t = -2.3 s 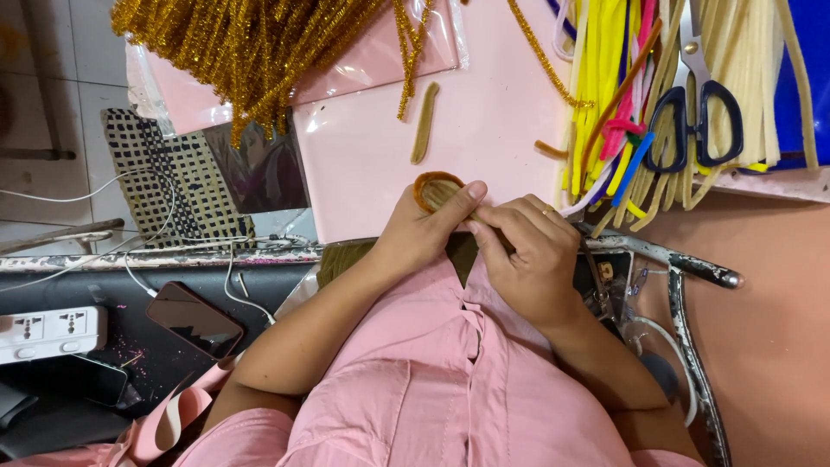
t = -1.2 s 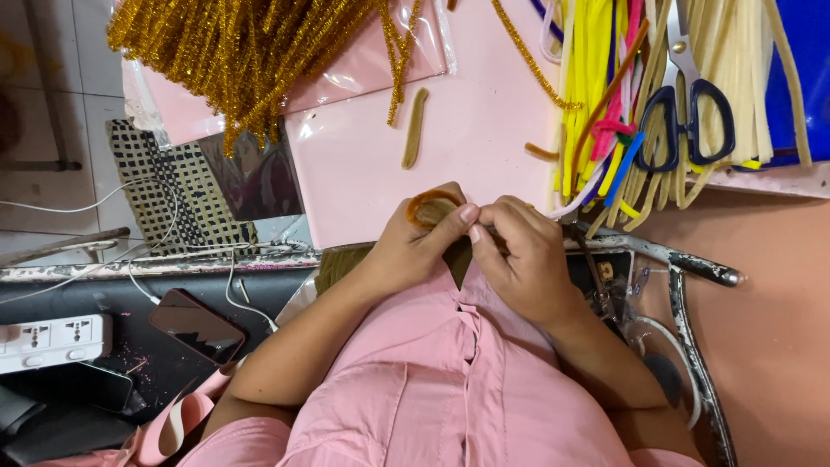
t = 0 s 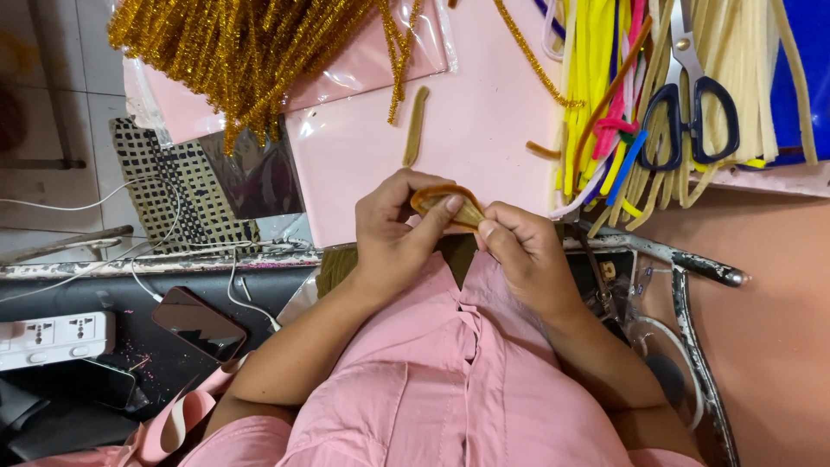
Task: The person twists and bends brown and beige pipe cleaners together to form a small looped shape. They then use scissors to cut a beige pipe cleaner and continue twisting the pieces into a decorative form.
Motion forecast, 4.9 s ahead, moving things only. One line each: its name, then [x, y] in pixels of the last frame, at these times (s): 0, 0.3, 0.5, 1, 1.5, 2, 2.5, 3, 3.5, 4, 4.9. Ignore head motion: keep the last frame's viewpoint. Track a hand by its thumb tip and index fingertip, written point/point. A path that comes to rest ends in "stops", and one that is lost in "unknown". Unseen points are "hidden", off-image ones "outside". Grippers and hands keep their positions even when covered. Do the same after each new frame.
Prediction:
brown and beige pipe cleaner loop: [447, 205] [449, 202] [451, 201] [455, 200] [445, 215] [440, 207] [442, 207] [432, 232] [430, 227] [425, 223] [419, 231]
left hand: [460, 196]/[454, 184] [455, 190]/[451, 178] [446, 183]/[445, 172] [443, 180]/[452, 159] [494, 222]/[481, 244] [480, 203]/[462, 243] [478, 223]/[477, 215] [475, 251]/[473, 231] [472, 247]/[471, 229] [462, 232]/[463, 220] [457, 226]/[459, 222]
right hand: [482, 222]/[481, 251] [484, 220]/[481, 249] [481, 222]/[477, 251] [483, 218]/[479, 246] [486, 227]/[481, 262] [477, 232]/[484, 239] [483, 236]/[484, 251] [480, 247]/[480, 252] [477, 240]/[476, 237] [502, 228]/[494, 223] [481, 228]/[475, 231]

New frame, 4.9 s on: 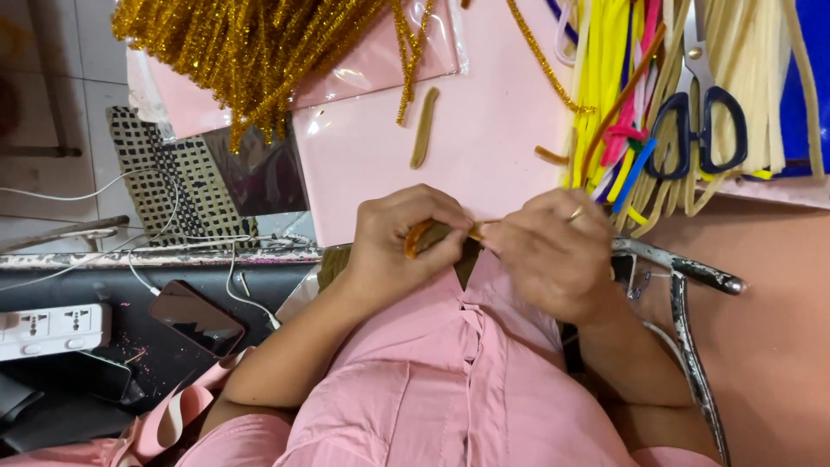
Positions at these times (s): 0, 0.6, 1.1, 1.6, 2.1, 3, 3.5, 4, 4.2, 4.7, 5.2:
brown and beige pipe cleaner loop: [428, 235] [421, 233] [421, 225] [419, 227] [431, 234] [425, 228] [426, 215] [429, 193] [434, 195] [454, 197] [463, 201]
left hand: [466, 231]/[469, 227] [456, 217]/[452, 220] [460, 222]/[457, 215] [463, 212]/[453, 208] [479, 227]/[475, 219] [472, 224]/[467, 217] [469, 232]/[462, 208] [461, 203]/[454, 159] [454, 193]/[453, 173] [450, 184]/[457, 164] [459, 197]/[464, 169]
right hand: [492, 235]/[485, 236] [472, 223]/[458, 238] [465, 224]/[474, 219] [468, 230]/[475, 220] [492, 207]/[490, 215] [484, 217]/[469, 202] [474, 226]/[472, 246] [470, 218]/[465, 222] [457, 222]/[466, 227] [467, 213]/[469, 229] [485, 201]/[489, 233]

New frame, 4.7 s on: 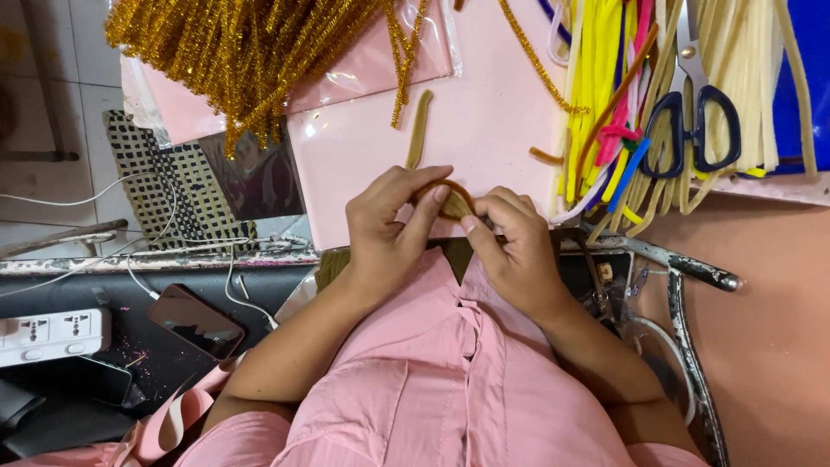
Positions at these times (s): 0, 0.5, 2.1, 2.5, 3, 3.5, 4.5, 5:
long brown pipe cleaner: [617, 96] [617, 96] [617, 96] [617, 96] [617, 96] [558, 68] [403, 85] [405, 72]
left hand: [444, 185]/[451, 166] [453, 199]/[458, 171] [409, 161]/[408, 146] [454, 181]/[452, 163] [455, 195]/[454, 177] [465, 207]/[475, 192] [396, 136]/[421, 150] [398, 116]/[419, 125]
right hand: [462, 214]/[464, 230] [480, 202]/[485, 234] unknown

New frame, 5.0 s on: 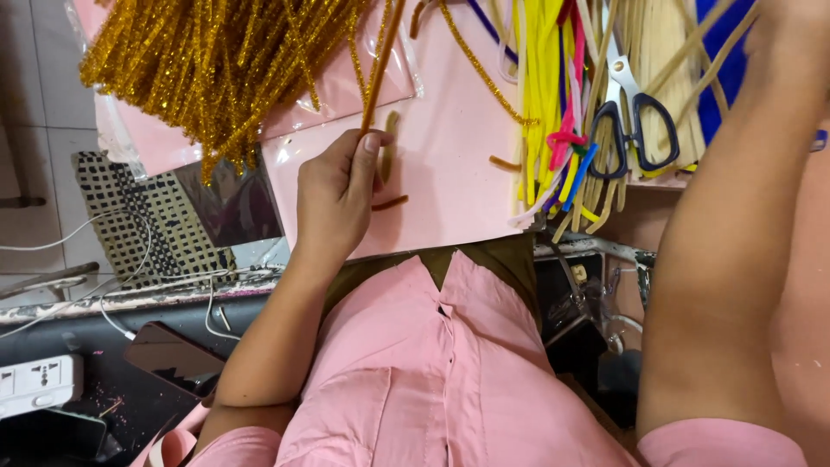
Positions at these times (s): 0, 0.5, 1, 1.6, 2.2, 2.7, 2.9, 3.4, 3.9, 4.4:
scissors with dark blue handles: [624, 96] [624, 96] [624, 96] [624, 96] [624, 96] [624, 96] [624, 96] [624, 96] [686, 139] [475, 272]
beige pipe cleaner: hidden [647, 140] [548, 146] [444, 152] [456, 51] [453, 92] [396, 181] [412, 209] stops
pair of long beige pipe cleaners: hidden [622, 165] [465, 114] stops
left hand: [369, 137]/[390, 145] [385, 126]/[361, 80] [392, 153]/[381, 119] [298, 157]/[321, 178] [411, 165]/[432, 158] [422, 169]/[440, 148] [377, 134]/[436, 134] [389, 141]/[411, 198] [404, 139]/[419, 190] [394, 133]/[420, 182]

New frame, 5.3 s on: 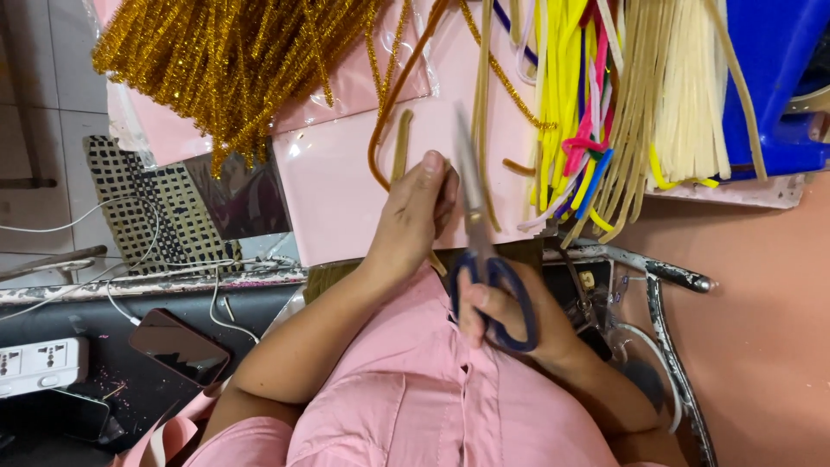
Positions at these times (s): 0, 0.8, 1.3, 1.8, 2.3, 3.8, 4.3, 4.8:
scissors with dark blue handles: [480, 246] [636, 98] stops
long brown pipe cleaner: [393, 95] [393, 95] [393, 95] [393, 95] [393, 95] [393, 95] [390, 91] [421, 104]
beige pipe cleaner: [437, 221] [435, 79] [507, 121] [490, 121] [494, 121] [464, 215] [459, 152] [438, 149]
left hand: [427, 152]/[457, 195] [416, 71]/[413, 64] [461, 156]/[457, 143] [473, 156]/[480, 145] [484, 163]/[484, 157] [447, 178]/[458, 172] [371, 146]/[350, 123] [359, 156]/[356, 163]
right hand: [464, 284]/[467, 314] [583, 158]/[610, 111] [532, 171]/[521, 167] [502, 178]/[506, 170] [496, 177]/[497, 173] [480, 243]/[493, 222] [482, 178]/[497, 160] [500, 128]/[536, 69]

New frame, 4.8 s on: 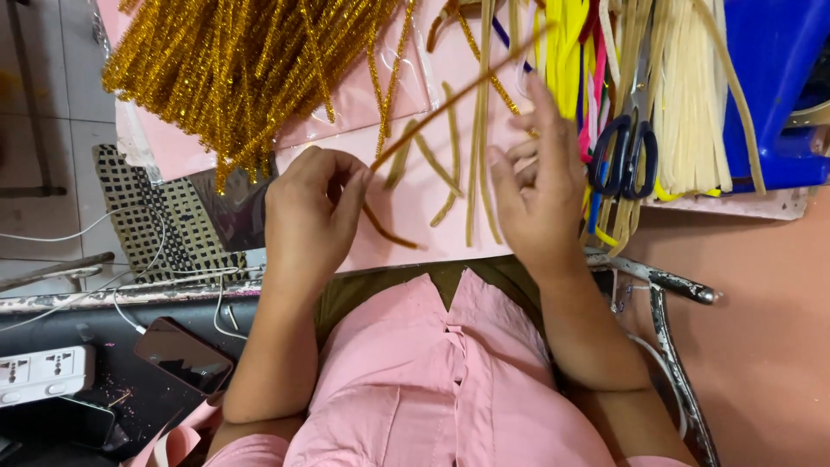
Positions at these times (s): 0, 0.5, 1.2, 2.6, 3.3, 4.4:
long brown pipe cleaner: [421, 125] [438, 152] [449, 130] [428, 232] [454, 255] [394, 143]
beige pipe cleaner: [436, 162] [436, 162] [436, 162] [436, 162] [436, 162] [456, 184]
left hand: [361, 174]/[358, 181] [376, 186]/[371, 196] [398, 170]/[393, 169] [388, 190]/[364, 185] [425, 285]/[439, 267] [423, 231]/[417, 201]
right hand: [499, 147]/[534, 91] [549, 125]/[538, 115] [448, 205]/[435, 209] [498, 272]/[498, 252] [524, 232]/[521, 215] [456, 177]/[471, 169]

